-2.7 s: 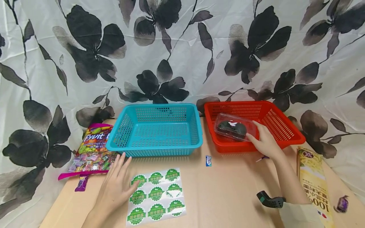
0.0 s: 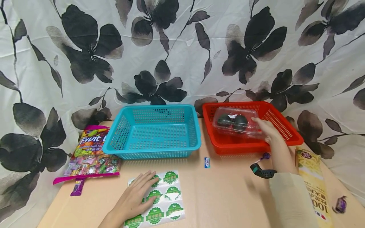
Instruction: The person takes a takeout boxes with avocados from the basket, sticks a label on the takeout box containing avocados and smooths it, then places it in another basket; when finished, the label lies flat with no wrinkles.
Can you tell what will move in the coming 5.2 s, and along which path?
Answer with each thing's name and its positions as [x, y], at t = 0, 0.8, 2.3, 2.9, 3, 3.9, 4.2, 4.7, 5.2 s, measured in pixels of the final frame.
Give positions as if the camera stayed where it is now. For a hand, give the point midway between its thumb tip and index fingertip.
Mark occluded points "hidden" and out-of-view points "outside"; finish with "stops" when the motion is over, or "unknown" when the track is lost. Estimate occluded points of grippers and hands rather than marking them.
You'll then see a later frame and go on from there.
clear takeout box of avocados: [237, 122] [240, 117] [227, 119] [218, 136] [216, 142] [200, 186] stops
left hand: [156, 188] [169, 150] [204, 111] [191, 134] [189, 141] [171, 190] [172, 190] [172, 189] [170, 188]
right hand: [253, 119] [257, 115] [243, 114] [238, 130] [236, 136] [218, 174] [217, 176] stops

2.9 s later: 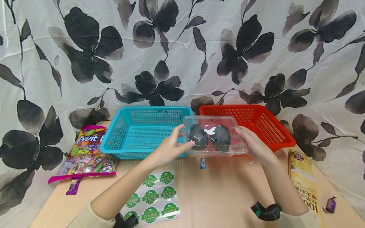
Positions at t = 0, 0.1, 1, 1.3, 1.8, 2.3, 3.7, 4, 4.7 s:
clear takeout box of avocados: [213, 136] [211, 141] [195, 185] stops
left hand: [188, 133] [185, 139] [168, 187] [168, 188] [168, 188] [166, 186] [153, 184] [154, 185] [153, 179]
right hand: [232, 130] [231, 135] [214, 173] [213, 175] [212, 177] [214, 178] [217, 173] stops

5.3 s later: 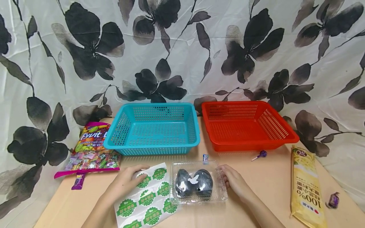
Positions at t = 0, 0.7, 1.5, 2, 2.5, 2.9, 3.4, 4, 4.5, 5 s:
sheet of green labels: [147, 198] [137, 199] [138, 198] [138, 198] [138, 196] [136, 194] [135, 188] [136, 189] [140, 195] [141, 196]
round green label: [160, 174] [157, 177] [163, 184] [163, 184] [165, 186] [170, 185] [176, 183] [181, 183] stops
left hand: [147, 173] [140, 175] [144, 178] [145, 178] [143, 175] [139, 173] [135, 168] [138, 169] [143, 170] [144, 173]
right hand: [219, 170] [214, 163] [172, 182] [170, 181] [171, 181] [175, 178] [181, 177] [187, 177] stops

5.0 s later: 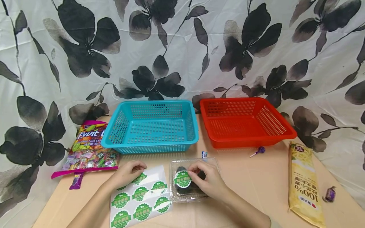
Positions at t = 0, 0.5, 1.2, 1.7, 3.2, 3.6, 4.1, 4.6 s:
round green label: [182, 179] [187, 176] [189, 174] [192, 173] stops
left hand: [143, 171] [148, 168] [180, 173] [183, 174] [186, 176] stops
right hand: [188, 175] [192, 172] [194, 170] [196, 169] stops

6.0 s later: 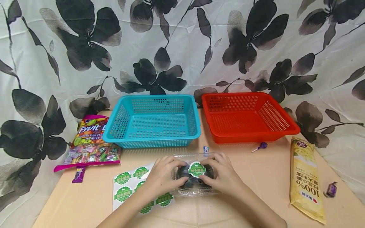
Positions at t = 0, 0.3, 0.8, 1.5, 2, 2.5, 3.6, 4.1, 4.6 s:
left hand: [185, 174] [168, 166] [121, 154] [97, 165] [106, 164] [125, 165] [168, 185] stops
right hand: [200, 172] [207, 167] [242, 147] [269, 142] [257, 149] [237, 155] [219, 167] [219, 167] [219, 170]

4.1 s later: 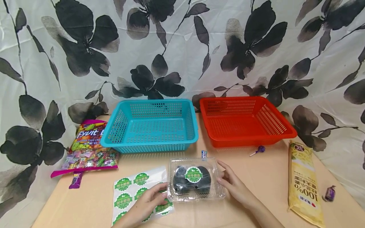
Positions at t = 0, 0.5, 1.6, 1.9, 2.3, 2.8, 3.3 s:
clear takeout box of avocados: [196, 179] [193, 179] [176, 161] [167, 148] [160, 131] [157, 121] [158, 127]
round green label: [193, 175] [191, 174] [176, 155] [166, 141] [159, 124] [157, 114] [157, 122]
left hand: [167, 190] [165, 190] [151, 175] [143, 160] [139, 141] [139, 127] [141, 137]
right hand: [217, 171] [217, 174] [206, 157] [197, 144] [186, 125] [178, 113] [174, 119]

